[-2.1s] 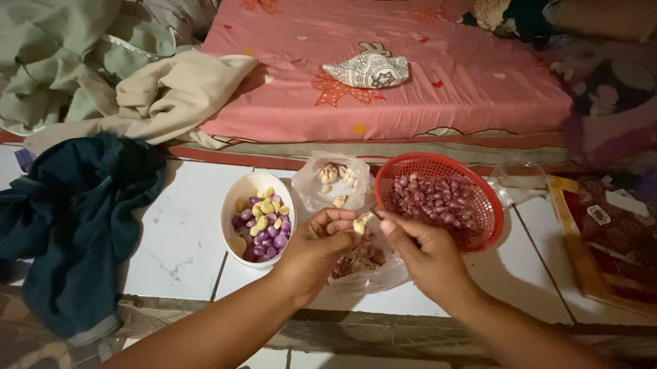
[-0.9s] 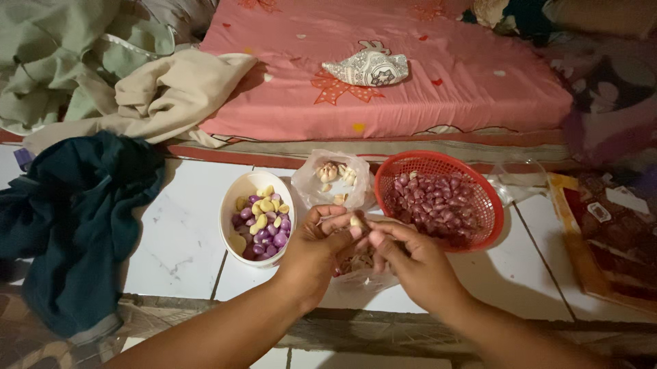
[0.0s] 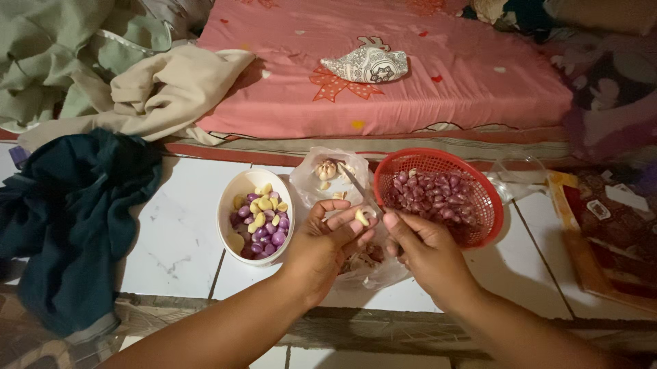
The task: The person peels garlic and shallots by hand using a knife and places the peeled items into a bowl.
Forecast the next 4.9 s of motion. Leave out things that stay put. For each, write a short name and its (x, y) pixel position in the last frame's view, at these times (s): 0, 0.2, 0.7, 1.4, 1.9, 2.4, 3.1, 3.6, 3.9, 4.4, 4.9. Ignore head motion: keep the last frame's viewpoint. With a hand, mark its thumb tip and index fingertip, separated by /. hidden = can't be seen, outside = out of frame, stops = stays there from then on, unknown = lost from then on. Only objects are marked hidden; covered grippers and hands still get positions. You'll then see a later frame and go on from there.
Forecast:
green-handled knife: (377, 208) (375, 211) (379, 225) (385, 234) (387, 233) (393, 223) (386, 174) (383, 171) (378, 184) (383, 195) (405, 184)
garlic clove: hidden hidden hidden hidden hidden (340, 174) (363, 186) (356, 183) (357, 186) (374, 184) (391, 182)
left hand: (356, 223)/(346, 206) (354, 222)/(348, 207) (312, 207)/(304, 193) (332, 189)/(338, 186) (344, 205)/(349, 198) (338, 184)/(338, 171) (367, 196)/(364, 182) (356, 186)/(354, 188) (347, 177)/(349, 182) (360, 166)/(372, 194) (373, 179)/(394, 194)
right hand: (390, 219)/(377, 233) (385, 223)/(371, 210) (382, 238)/(379, 224) (376, 240)/(376, 224) (374, 240)/(375, 224) (374, 242)/(381, 219) (370, 191)/(366, 183) (371, 184)/(365, 195) (361, 199)/(356, 189) (377, 200)/(380, 172) (395, 187)/(400, 175)

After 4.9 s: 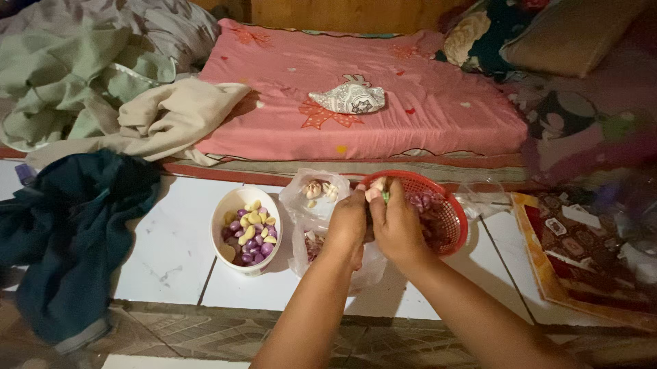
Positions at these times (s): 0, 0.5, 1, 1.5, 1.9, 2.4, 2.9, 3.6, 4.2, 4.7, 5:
green-handled knife: (385, 193) (381, 196) (380, 186) (383, 183) (376, 186) (374, 211) (366, 234) (360, 232) (361, 225) (361, 222) (363, 217)
garlic clove: (373, 192) (364, 196) (360, 192) (366, 194) (356, 196) (328, 203) (348, 226) (342, 222) (345, 222) (345, 220) (349, 217)
left hand: (358, 189)/(376, 203) (335, 191)/(310, 173) (355, 186)/(360, 185) (343, 192)/(348, 189) (342, 186)/(341, 183) (317, 197)/(322, 199) (341, 230)/(343, 216) (342, 229)/(338, 220) (344, 229)/(337, 220) (344, 228)/(339, 222) (347, 226)/(343, 219)
right hand: (376, 195)/(381, 185) (375, 188)/(363, 199) (362, 196)/(360, 194) (375, 189)/(364, 199) (371, 195)/(359, 199) (377, 197)/(360, 211) (375, 238)/(358, 228) (367, 228)/(351, 219) (368, 232)/(354, 217) (371, 228)/(357, 221) (371, 219)/(366, 236)

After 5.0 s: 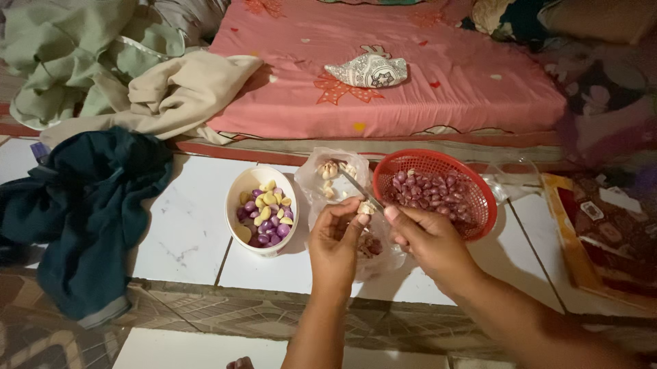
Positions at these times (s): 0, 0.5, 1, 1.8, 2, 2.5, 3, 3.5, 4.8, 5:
green-handled knife: (380, 207) (395, 191) (375, 225) (375, 216) (374, 216) (389, 217) (381, 227) (375, 216) (377, 225) (373, 222)
garlic clove: (365, 208) (361, 213) (343, 213) (365, 222) (366, 221) (351, 212) (358, 215) (362, 217) (356, 211) (360, 215)
left hand: (363, 217)/(359, 209) (358, 220)/(350, 209) (346, 219)/(337, 210) (365, 228)/(362, 217) (364, 228)/(361, 218) (352, 216)/(347, 203) (356, 221)/(352, 212) (357, 223)/(355, 214) (345, 217)/(349, 212) (350, 218)/(357, 215)
right hand: (389, 210)/(382, 227) (405, 200)/(395, 190) (378, 233)/(375, 225) (383, 219)/(374, 230) (383, 222)/(371, 219) (386, 220)/(380, 218) (379, 232)/(370, 213) (382, 221)/(372, 226) (374, 234)/(365, 213) (374, 236)/(365, 212)

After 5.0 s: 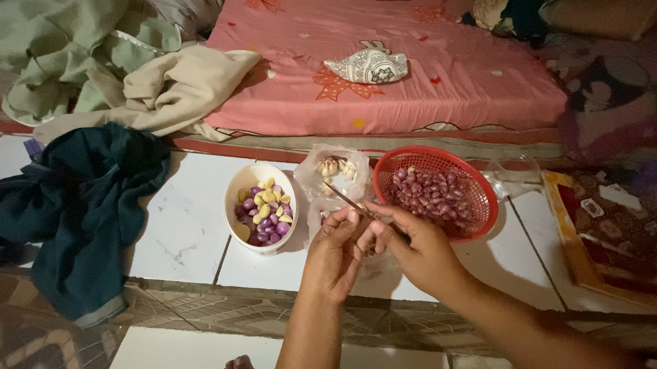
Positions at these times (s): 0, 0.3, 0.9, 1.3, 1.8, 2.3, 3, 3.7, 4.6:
green-handled knife: (374, 217) (382, 208) (390, 197) (384, 219) (376, 228) (382, 226) (381, 224) (389, 178) (385, 216)
garlic clove: (360, 210) (362, 207) (362, 212) (322, 202) hidden hidden hidden hidden hidden
garlic clove: hidden hidden hidden hidden hidden hidden hidden (366, 198) (360, 212)
left hand: (350, 213)/(357, 209) (357, 213)/(359, 204) (365, 222)/(358, 195) (317, 207)/(319, 189) (291, 196)/(274, 176) (325, 193)/(333, 187) (329, 189)/(325, 187) (366, 204)/(363, 196) (355, 216)/(354, 206)
right hand: (375, 231)/(366, 207) (388, 214)/(377, 199) (395, 206)/(386, 189) (379, 224)/(375, 210) (375, 235)/(373, 221) (379, 231)/(375, 221) (379, 231)/(376, 221) (369, 193)/(366, 199) (385, 212)/(375, 204)

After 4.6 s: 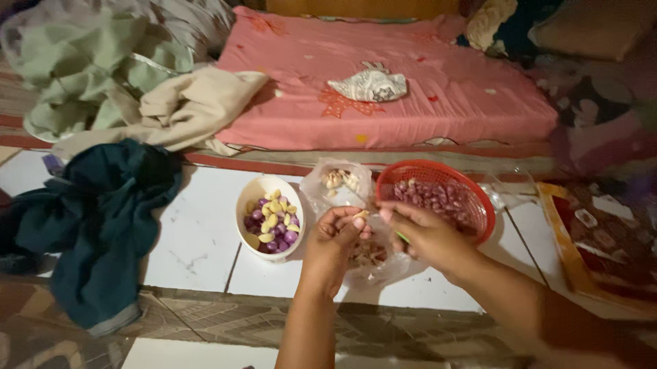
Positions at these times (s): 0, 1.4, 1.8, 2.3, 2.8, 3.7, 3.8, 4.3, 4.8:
garlic clove: (362, 215) (368, 224) (371, 214) (351, 216) (357, 220) (361, 217) (362, 216) (363, 215) (327, 208)
left hand: (358, 219)/(357, 210) (365, 226)/(357, 214) (367, 221)/(363, 208) (349, 220)/(350, 207) (351, 223)/(353, 212) (359, 222)/(358, 211) (359, 221)/(358, 209) (363, 222)/(358, 204) (327, 210)/(322, 202)
right hand: (386, 215)/(377, 209) (390, 225)/(374, 231) (386, 220)/(375, 208) (394, 224)/(386, 209) (382, 225)/(376, 216) (390, 218)/(375, 227) (392, 215)/(384, 227) (392, 214)/(379, 207) (382, 233)/(380, 220)

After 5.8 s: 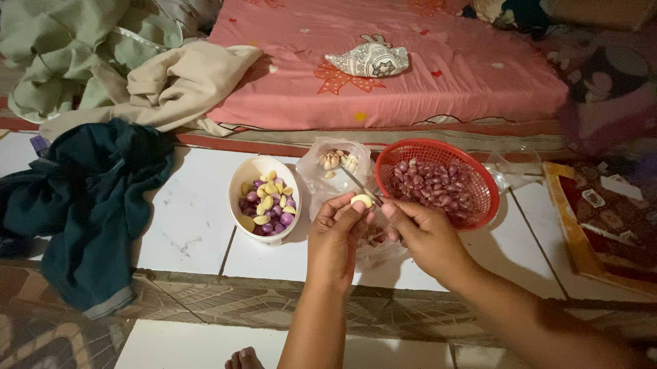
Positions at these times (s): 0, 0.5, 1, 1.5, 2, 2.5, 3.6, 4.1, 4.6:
green-handled knife: (381, 204) (380, 202) (388, 194) (382, 224) (393, 227) (395, 223) (381, 212) stops
garlic clove: (361, 200) (360, 202) (344, 203) hidden hidden hidden hidden hidden hidden
small garlic clove: (330, 175) (330, 175) (330, 175) (330, 175) hidden hidden (365, 201) stops
left hand: (357, 205)/(353, 195) (354, 206)/(356, 190) (335, 208)/(342, 191) (283, 196)/(278, 188) (331, 173)/(334, 173) (335, 178)/(339, 176) (361, 206)/(361, 199) stops
right hand: (388, 209)/(374, 201) (387, 210)/(376, 194) (397, 207)/(390, 192) (383, 234)/(381, 219) (392, 234)/(389, 217) (392, 230)/(391, 212) (387, 203)/(371, 211) (385, 203)/(368, 205) (388, 200)/(385, 217)

